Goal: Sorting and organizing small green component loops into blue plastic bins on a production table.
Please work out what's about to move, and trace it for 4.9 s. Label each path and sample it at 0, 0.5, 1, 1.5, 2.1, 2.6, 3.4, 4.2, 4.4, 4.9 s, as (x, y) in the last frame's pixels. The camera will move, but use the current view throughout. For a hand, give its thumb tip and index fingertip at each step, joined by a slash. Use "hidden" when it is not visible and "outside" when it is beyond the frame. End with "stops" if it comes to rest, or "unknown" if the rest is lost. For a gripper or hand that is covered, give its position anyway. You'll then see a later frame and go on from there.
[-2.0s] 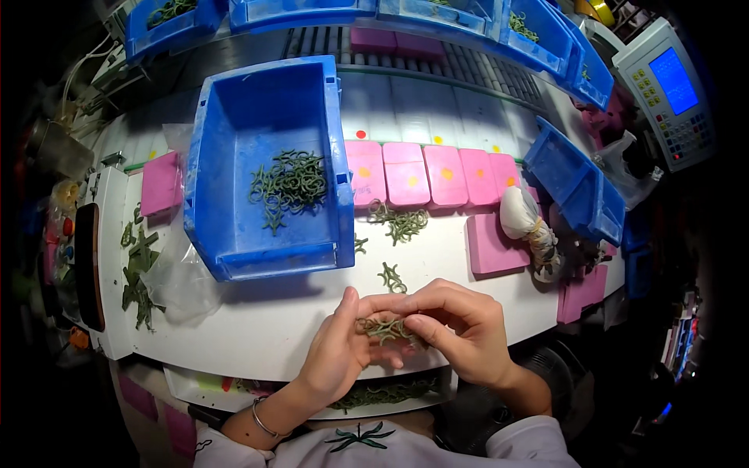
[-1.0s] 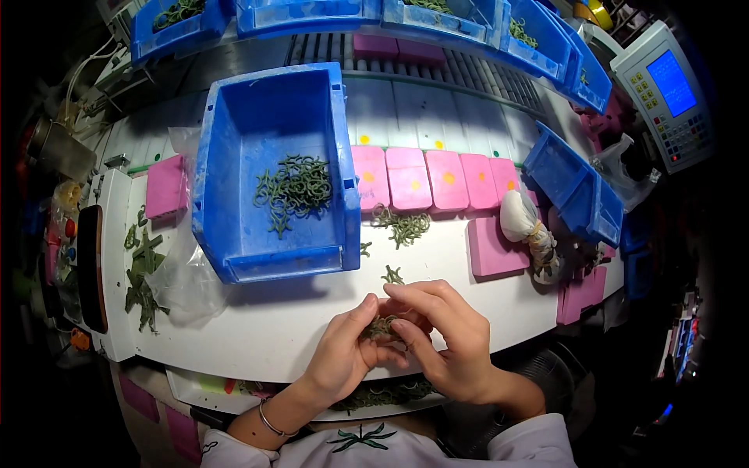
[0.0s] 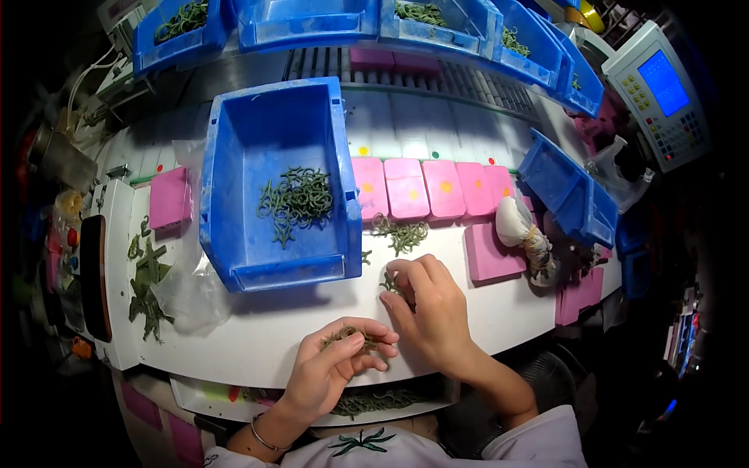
handful of green loops: (351, 339) (358, 337) (361, 344) (351, 354) (338, 364) (352, 360) hidden hidden hidden hidden
small cluster of green loops: (401, 234) (401, 234) (401, 234) (401, 234) (401, 234) (401, 234) (405, 244) (409, 235) (410, 238) (409, 259)
left hand: (354, 335)/(382, 329) (344, 323)/(374, 321) (346, 321)/(381, 326) (338, 331)/(371, 335) (324, 344)/(356, 345) (326, 322)/(374, 335) (355, 322)/(374, 306) (338, 331)/(363, 324) (351, 321)/(379, 317) (352, 314)/(392, 320)
right hand: (391, 295)/(399, 273) (390, 327)/(393, 316) (404, 329)/(416, 312) (402, 333)/(410, 319) (396, 376)/(397, 354) (395, 335)/(390, 321) (407, 240)/(402, 238) (379, 272)/(376, 255) (401, 268)/(402, 258) (420, 282)/(420, 260)

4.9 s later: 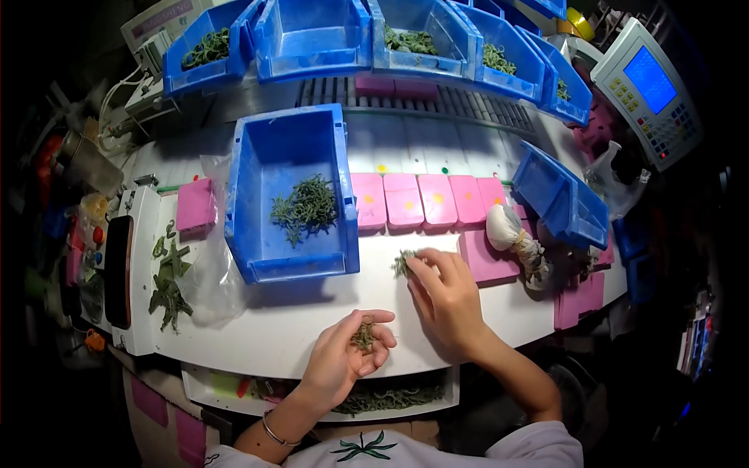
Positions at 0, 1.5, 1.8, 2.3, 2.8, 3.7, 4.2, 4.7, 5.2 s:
small blue plastic bin: (561, 198) (561, 198) (561, 198) (561, 198) (561, 198) (559, 200) (544, 191) (474, 216) (479, 224)
small cluster of green loops: (406, 262) (418, 292) (377, 328) (374, 338) (390, 345) (290, 227) hidden hidden hidden
large heap of green loops: hidden hidden hidden hidden hidden hidden (545, 199) (475, 228) (461, 243)
left hand: (352, 310)/(389, 318) (359, 315)/(394, 322) (361, 305)/(400, 312) (362, 311)/(394, 318) (378, 314)/(416, 326) (253, 186)/(316, 187) (281, 180)/(284, 149) (449, 326)/(396, 255) (454, 318)/(403, 245)
right hand: (416, 283)/(415, 262) (413, 286)/(414, 275) (414, 307)/(403, 300) (431, 310)/(435, 297) (435, 309)/(439, 297) (594, 202)/(602, 202) (591, 203)/(601, 184) (535, 236)/(543, 204) (516, 265)/(504, 240)

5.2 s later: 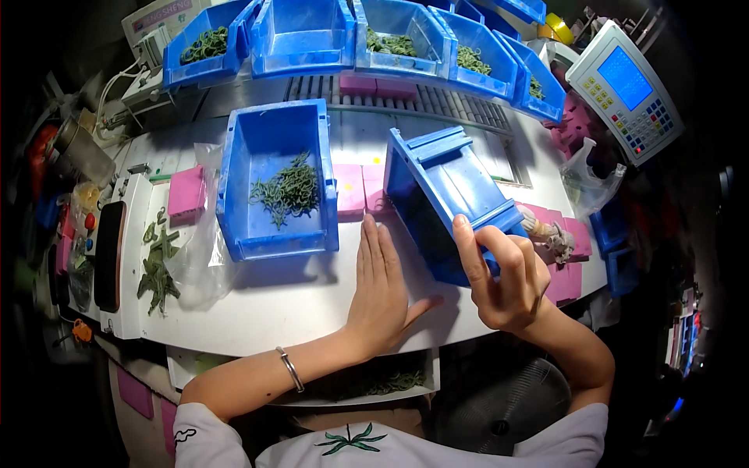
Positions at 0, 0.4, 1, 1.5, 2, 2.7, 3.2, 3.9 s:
small blue plastic bin: (451, 205) (449, 208) (464, 187) (541, 198) (536, 191) stops
large heap of green loops: (434, 226) (423, 237) (407, 253) stops
left hand: (433, 302)/(383, 229) (435, 298)/(378, 225) (437, 302)/(384, 226) (433, 332)/(418, 256) (410, 343)/(419, 320) (397, 340)/(426, 354) (387, 348)/(402, 352) (372, 326)/(405, 339)
right hand: (486, 243)/(472, 216) (473, 270)/(455, 254) (494, 241)/(484, 242) (572, 210)/(581, 195) (551, 266)/(564, 249) (426, 364)/(430, 344) (418, 313)/(422, 300) (430, 335)/(430, 321)

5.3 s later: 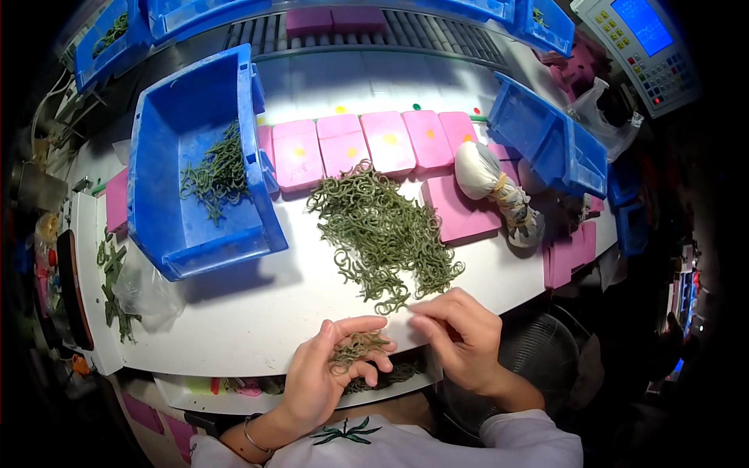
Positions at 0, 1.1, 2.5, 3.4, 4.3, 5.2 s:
handful of green loops: (357, 349) (331, 357) (350, 351) hidden hidden hidden
left hand: (324, 315)/(381, 322) (314, 333)/(347, 342) (315, 317)/(369, 326) (271, 307)/(308, 280) (326, 303)/(369, 311) (310, 306)/(359, 324)
right hand: (409, 328)/(410, 313) (402, 331)/(410, 314) (385, 331)/(379, 320) (388, 282)/(388, 270) (399, 298)/(403, 289) (366, 349)/(357, 330)

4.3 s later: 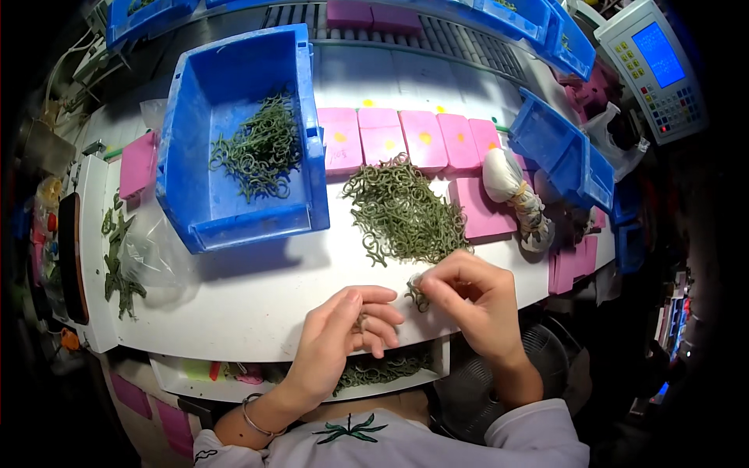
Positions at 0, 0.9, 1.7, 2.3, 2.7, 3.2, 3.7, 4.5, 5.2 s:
handful of green loops: (360, 321) (360, 329) (368, 324) (380, 323) (386, 326) (398, 324) (392, 329) stops
left hand: (352, 288)/(391, 300) (335, 291)/(381, 311) (352, 288)/(389, 307) (368, 286)/(399, 315) (374, 289)/(405, 316) (391, 283)/(426, 305) (389, 292)/(409, 317) (391, 299)/(407, 316) (393, 297)/(408, 314)
right hand: (423, 288)/(426, 280) (388, 337)/(387, 315) (405, 352)/(415, 333) (464, 303)/(477, 290) (466, 302)/(477, 290) (461, 304)/(463, 281) (447, 306)/(454, 290) (450, 341)/(448, 326) (449, 283)/(462, 262)

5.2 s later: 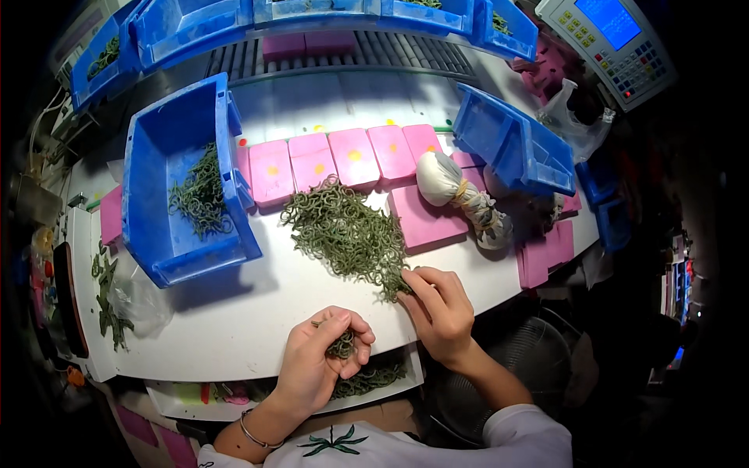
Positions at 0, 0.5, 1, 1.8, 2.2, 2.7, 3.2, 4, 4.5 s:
handful of green loops: (341, 345) (341, 344) (339, 344) (321, 344) (312, 344) (285, 335) (297, 340) (318, 337) (323, 333)
right hand: (405, 293)/(410, 271) (405, 298)/(407, 274) (404, 290)/(407, 271) (409, 280)/(402, 266) (389, 301)/(377, 278) (367, 300)/(363, 284) (366, 315)/(359, 298) (407, 294)/(408, 274) (416, 276)/(413, 275)

